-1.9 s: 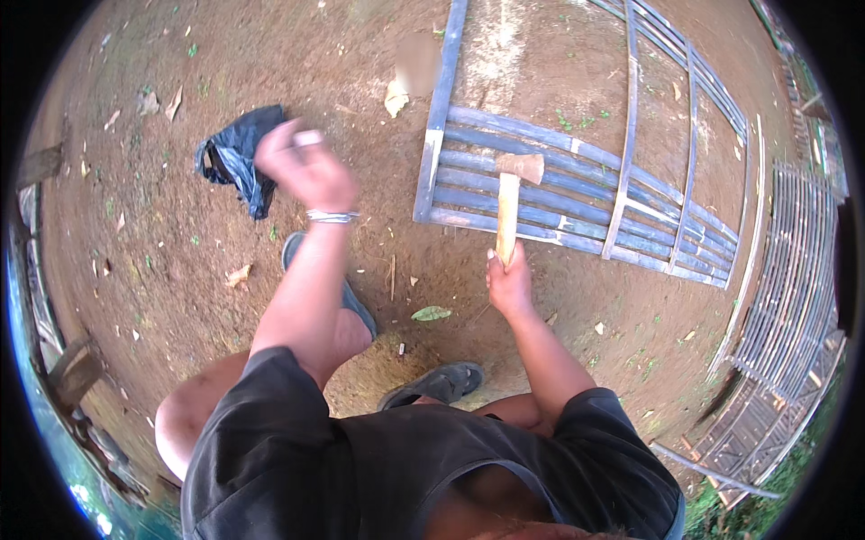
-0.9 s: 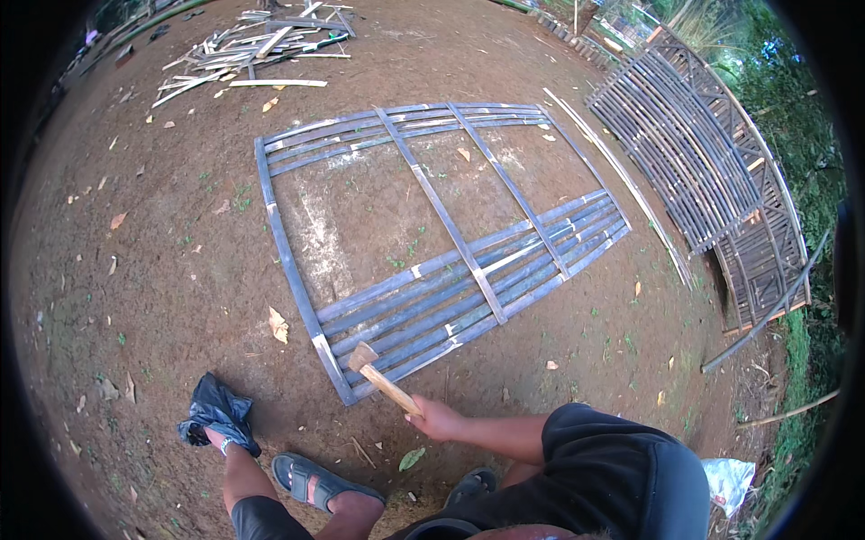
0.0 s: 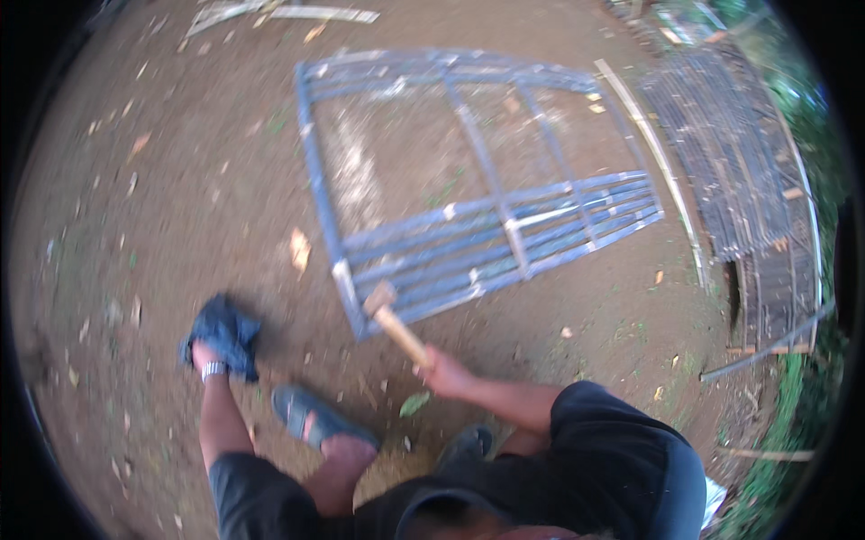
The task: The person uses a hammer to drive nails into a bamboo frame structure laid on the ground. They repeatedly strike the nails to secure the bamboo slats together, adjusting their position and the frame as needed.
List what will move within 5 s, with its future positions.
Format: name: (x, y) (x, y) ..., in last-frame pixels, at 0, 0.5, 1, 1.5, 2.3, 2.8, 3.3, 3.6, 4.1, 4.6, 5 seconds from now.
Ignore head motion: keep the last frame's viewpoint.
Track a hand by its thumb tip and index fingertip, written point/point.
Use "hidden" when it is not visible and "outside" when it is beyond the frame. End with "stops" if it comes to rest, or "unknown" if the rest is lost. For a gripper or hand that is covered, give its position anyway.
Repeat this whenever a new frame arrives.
hatchet with wooden handle: (395, 324) (426, 311) (417, 306) (422, 295) (403, 275) (406, 277) (399, 283) (390, 274) (375, 256) stops
left hand: (237, 340)/(229, 336) (209, 316)/(204, 311) (336, 246)/(334, 249) (346, 253)/(343, 257) (346, 255)/(345, 259) stops
right hand: (427, 372)/(434, 360) (439, 356)/(444, 347) (426, 355)/(430, 347) (421, 340)/(425, 332) (417, 319)/(422, 301) (419, 326)/(422, 307) (417, 328)/(419, 309) (413, 314)/(413, 294) (403, 286)/(399, 263) stops

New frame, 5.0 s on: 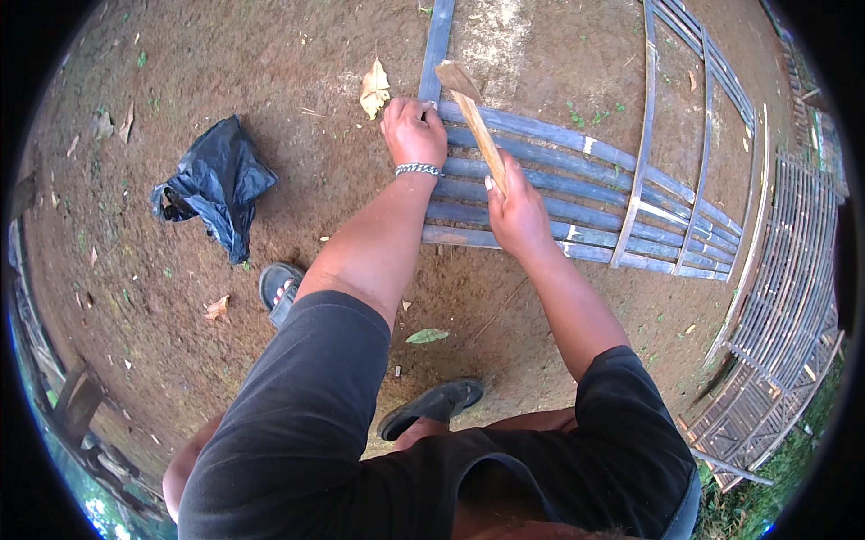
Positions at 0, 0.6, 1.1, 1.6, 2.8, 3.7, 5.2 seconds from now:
hatchet with wooden handle: (473, 121) (488, 135) (464, 133) (499, 123) (494, 125) (548, 221) (614, 365)
black plastic bag: (218, 184) (218, 184) (218, 184) (218, 184) (218, 184) (218, 184) outside
left hand: (429, 109)/(428, 110) (415, 121)/(416, 110) (415, 124)/(416, 114) (416, 123)/(418, 115) (418, 124)/(416, 116) (413, 126)/(406, 116) outside
right hand: (490, 184)/(498, 150) (492, 200)/(507, 167) (483, 191)/(492, 157) (485, 186)/(507, 152) (490, 183)/(503, 161) (554, 279)/(566, 261) (592, 412)/(607, 400)

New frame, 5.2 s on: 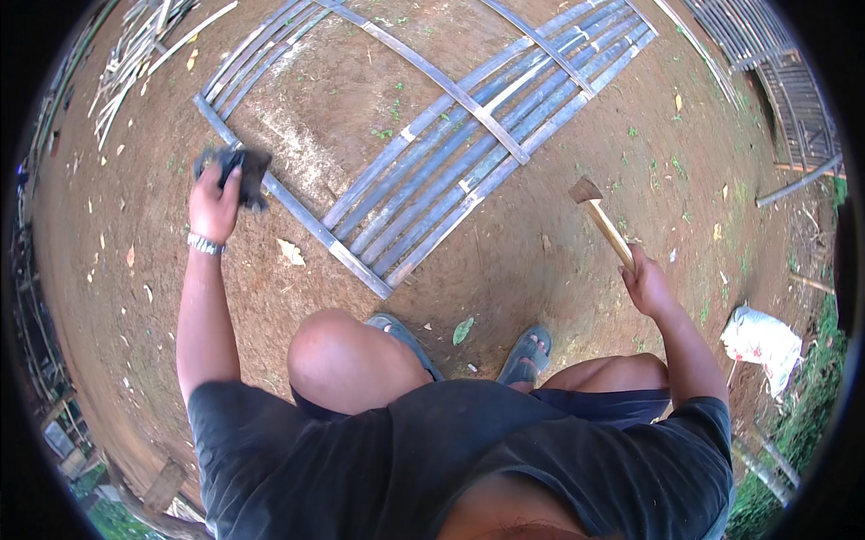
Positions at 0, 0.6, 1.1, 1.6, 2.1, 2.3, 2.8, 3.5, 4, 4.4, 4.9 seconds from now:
hatchet with wooden handle: (603, 221) (622, 267) (569, 237) (553, 241) (556, 240) (555, 232) (559, 202) (541, 209) (536, 202) (532, 201) (525, 207)
black plastic bag: (236, 174) (336, 109) (327, 118) (322, 119) (327, 116) (319, 117) stops
left hand: (237, 171)/(234, 166) (323, 99)/(337, 96) (322, 112)/(320, 115) (315, 110)/(312, 113) (317, 107)/(314, 105) (274, 100)/(270, 97) (491, 132)/(487, 130) (500, 151)/(497, 149) (506, 148)/(506, 148) stops
right hand: (626, 272)/(629, 250) (637, 323)/(644, 304) (590, 284)/(594, 265) (570, 289)/(577, 276) (569, 287)/(575, 273) (566, 279)/(572, 265) (553, 248)/(561, 240) (531, 252)/(538, 247) (516, 241)/(522, 237) (514, 239)/(522, 235) (509, 248)/(518, 243)

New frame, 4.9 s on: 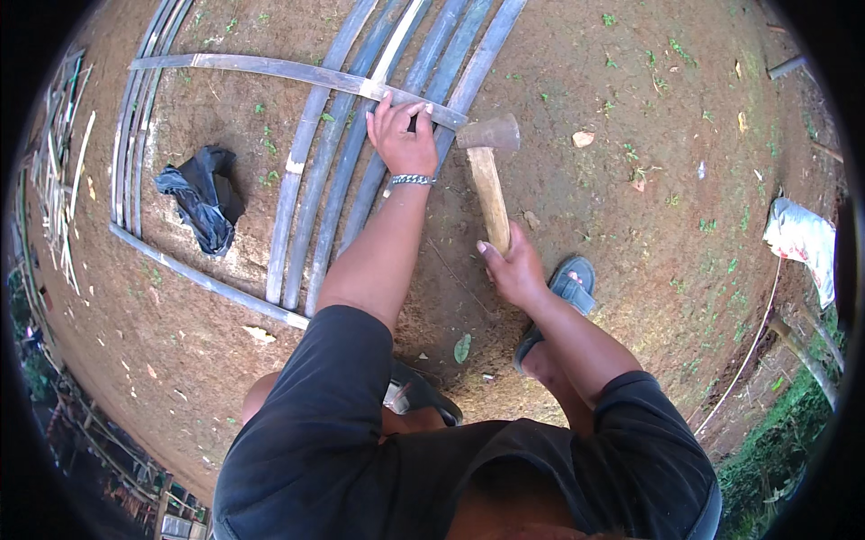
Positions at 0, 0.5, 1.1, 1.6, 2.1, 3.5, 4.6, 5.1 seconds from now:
hatchet with wooden handle: (487, 178) (483, 180) (474, 126) (474, 123) (512, 135) (543, 98) (488, 168) (448, 214)
left hand: (427, 109)/(424, 108) (427, 107)/(423, 105) (432, 111)/(430, 105) (435, 110)/(430, 108) (420, 100)/(417, 97) (409, 59)/(406, 52) (425, 94)/(429, 88) (418, 115)/(427, 114)
right hand: (481, 245)/(494, 227) (477, 245)/(490, 226) (491, 189)/(500, 156) (498, 183)/(504, 152) (522, 196)/(531, 164) (539, 151)/(552, 131) (452, 222)/(473, 209) (420, 263)/(438, 250)

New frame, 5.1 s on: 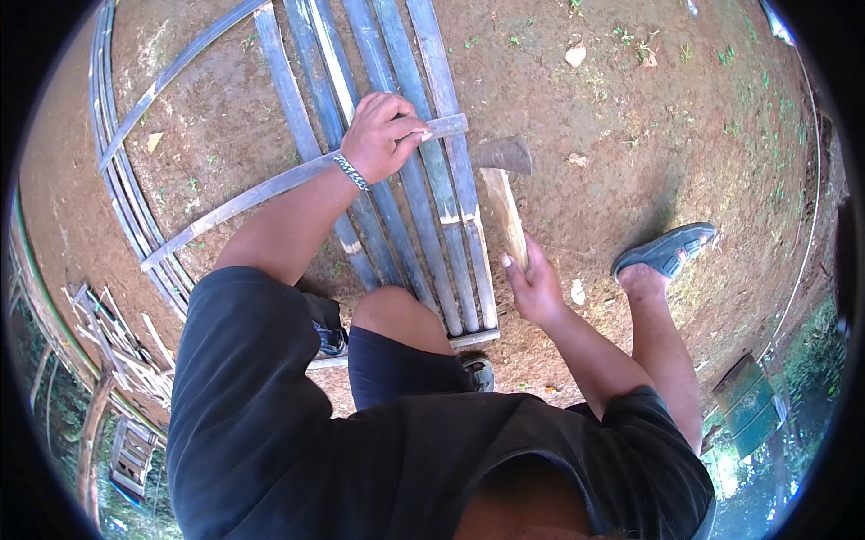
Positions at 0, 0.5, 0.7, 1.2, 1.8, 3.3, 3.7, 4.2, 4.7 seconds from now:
hatchet with wooden handle: (501, 197) (483, 163) (478, 162) (481, 158) (478, 155) (500, 151) (502, 160) (501, 156) (483, 151)
left hand: (415, 135)/(422, 130) (422, 128)/(423, 123) (422, 128)/(423, 124) (422, 125)/(422, 125) (421, 128)/(419, 125) (388, 88)/(377, 56) (389, 88)/(379, 56) (392, 86)/(389, 50) (397, 91)/(405, 58)
right hand: (505, 257)/(512, 232) (492, 225)/(500, 195) (489, 224)/(498, 194) (496, 216)/(501, 180) (495, 214)/(500, 178) (498, 213)/(507, 174) (499, 213)/(503, 179) (498, 208)/(505, 176) (504, 203)/(510, 173)

